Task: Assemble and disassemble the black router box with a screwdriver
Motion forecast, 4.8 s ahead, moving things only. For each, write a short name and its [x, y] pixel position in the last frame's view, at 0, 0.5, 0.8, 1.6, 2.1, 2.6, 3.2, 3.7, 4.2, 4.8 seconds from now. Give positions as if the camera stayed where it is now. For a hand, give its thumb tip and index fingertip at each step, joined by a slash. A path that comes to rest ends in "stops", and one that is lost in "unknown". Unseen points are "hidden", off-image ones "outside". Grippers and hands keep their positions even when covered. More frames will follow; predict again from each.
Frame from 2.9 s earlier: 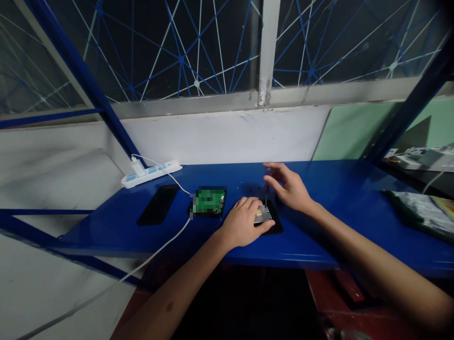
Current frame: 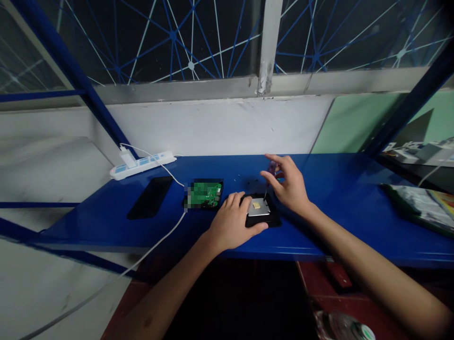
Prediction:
right hand: [265, 172]/[264, 155] [269, 169]/[268, 153] [270, 169]/[266, 157] [265, 171]/[266, 155] [271, 168]/[267, 152] [276, 167]/[266, 154] [272, 169]/[264, 157] [264, 173]/[264, 161] [269, 169]/[264, 155] [265, 169]/[267, 154]

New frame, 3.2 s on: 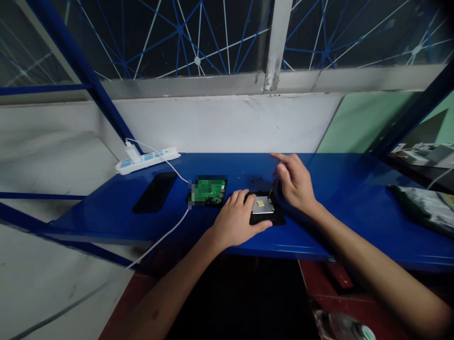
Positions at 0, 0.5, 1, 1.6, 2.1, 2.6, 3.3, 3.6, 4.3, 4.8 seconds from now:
small screwdriver with red and clear handle: [275, 178] [275, 179] [274, 178] [274, 177] [276, 175] [279, 175] [281, 166] [278, 168] [281, 168] [279, 180]
right hand: [279, 167]/[271, 155] [270, 171]/[270, 159] [275, 167]/[270, 153] [270, 167]/[273, 153] [272, 168]/[272, 151] [282, 164]/[277, 150] [283, 161]/[283, 155] [283, 162]/[282, 156] [290, 158]/[289, 151] [287, 160]/[283, 154]

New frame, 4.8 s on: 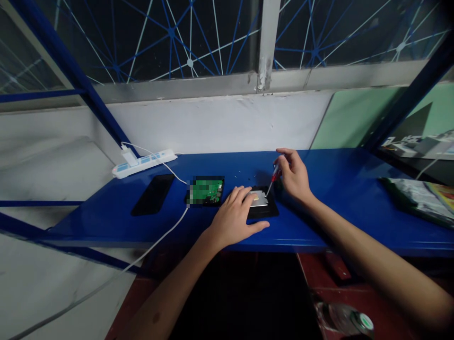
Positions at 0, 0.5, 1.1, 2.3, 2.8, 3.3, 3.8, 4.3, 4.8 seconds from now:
left hand: [268, 224]/[258, 197] [267, 225]/[260, 201] [270, 231]/[264, 205] [271, 232]/[266, 204] [271, 231]/[268, 204] [270, 227]/[267, 204] [270, 227]/[267, 204] [268, 223]/[263, 200] [265, 219]/[252, 190]
right hand: [281, 157]/[277, 151] [279, 158]/[274, 154] [279, 159]/[275, 154] [279, 159]/[275, 155] [276, 160]/[273, 156] [279, 160]/[275, 155] [278, 160]/[274, 155] [276, 162]/[272, 156] [278, 165]/[267, 154]

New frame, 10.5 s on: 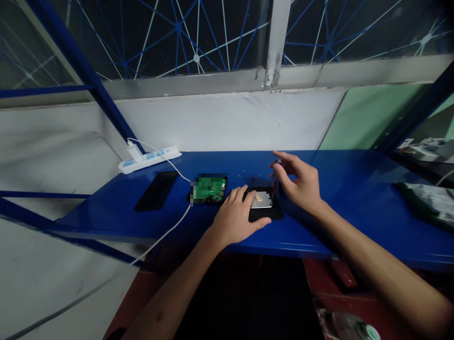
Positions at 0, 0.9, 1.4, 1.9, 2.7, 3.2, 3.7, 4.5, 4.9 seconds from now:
small screwdriver with red and clear handle: [275, 178] [277, 181] [278, 181] [277, 181] [275, 182] [276, 182] [277, 168] [270, 169] [267, 175]
left hand: [269, 220]/[256, 193] [269, 220]/[257, 193] [269, 220]/[256, 192] [269, 220]/[256, 193] [269, 221]/[256, 193] [269, 220]/[256, 194] [264, 223]/[253, 191] [257, 222]/[248, 192] [254, 218]/[245, 190]
right hand: [275, 168]/[272, 154] [270, 173]/[271, 163] [282, 167]/[270, 158] [277, 168]/[271, 158] [275, 170]/[267, 159] [273, 169]/[267, 163] [282, 160]/[281, 148] [273, 164]/[274, 157] [275, 163]/[275, 157]

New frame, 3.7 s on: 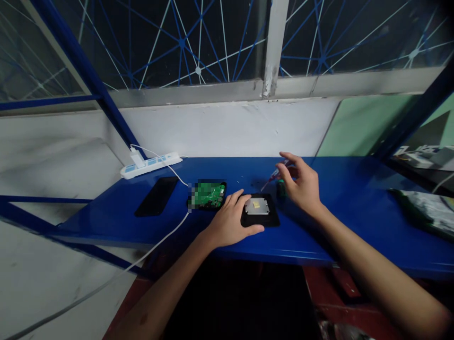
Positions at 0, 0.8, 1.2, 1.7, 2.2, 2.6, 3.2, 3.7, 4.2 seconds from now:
small screwdriver with red and clear handle: [274, 175] [267, 175] [265, 182] [263, 185] [263, 186] [263, 185] [249, 184] stops
left hand: [262, 229]/[251, 197] [255, 228]/[246, 198] [252, 224]/[244, 196] [252, 224]/[245, 202] [253, 225]/[246, 210] stops
right hand: [278, 167]/[277, 156] [270, 171]/[272, 164] [272, 170]/[272, 164] [268, 173]/[269, 167] [268, 174]/[268, 167] [268, 173]/[268, 167] [250, 179]/[242, 161] stops

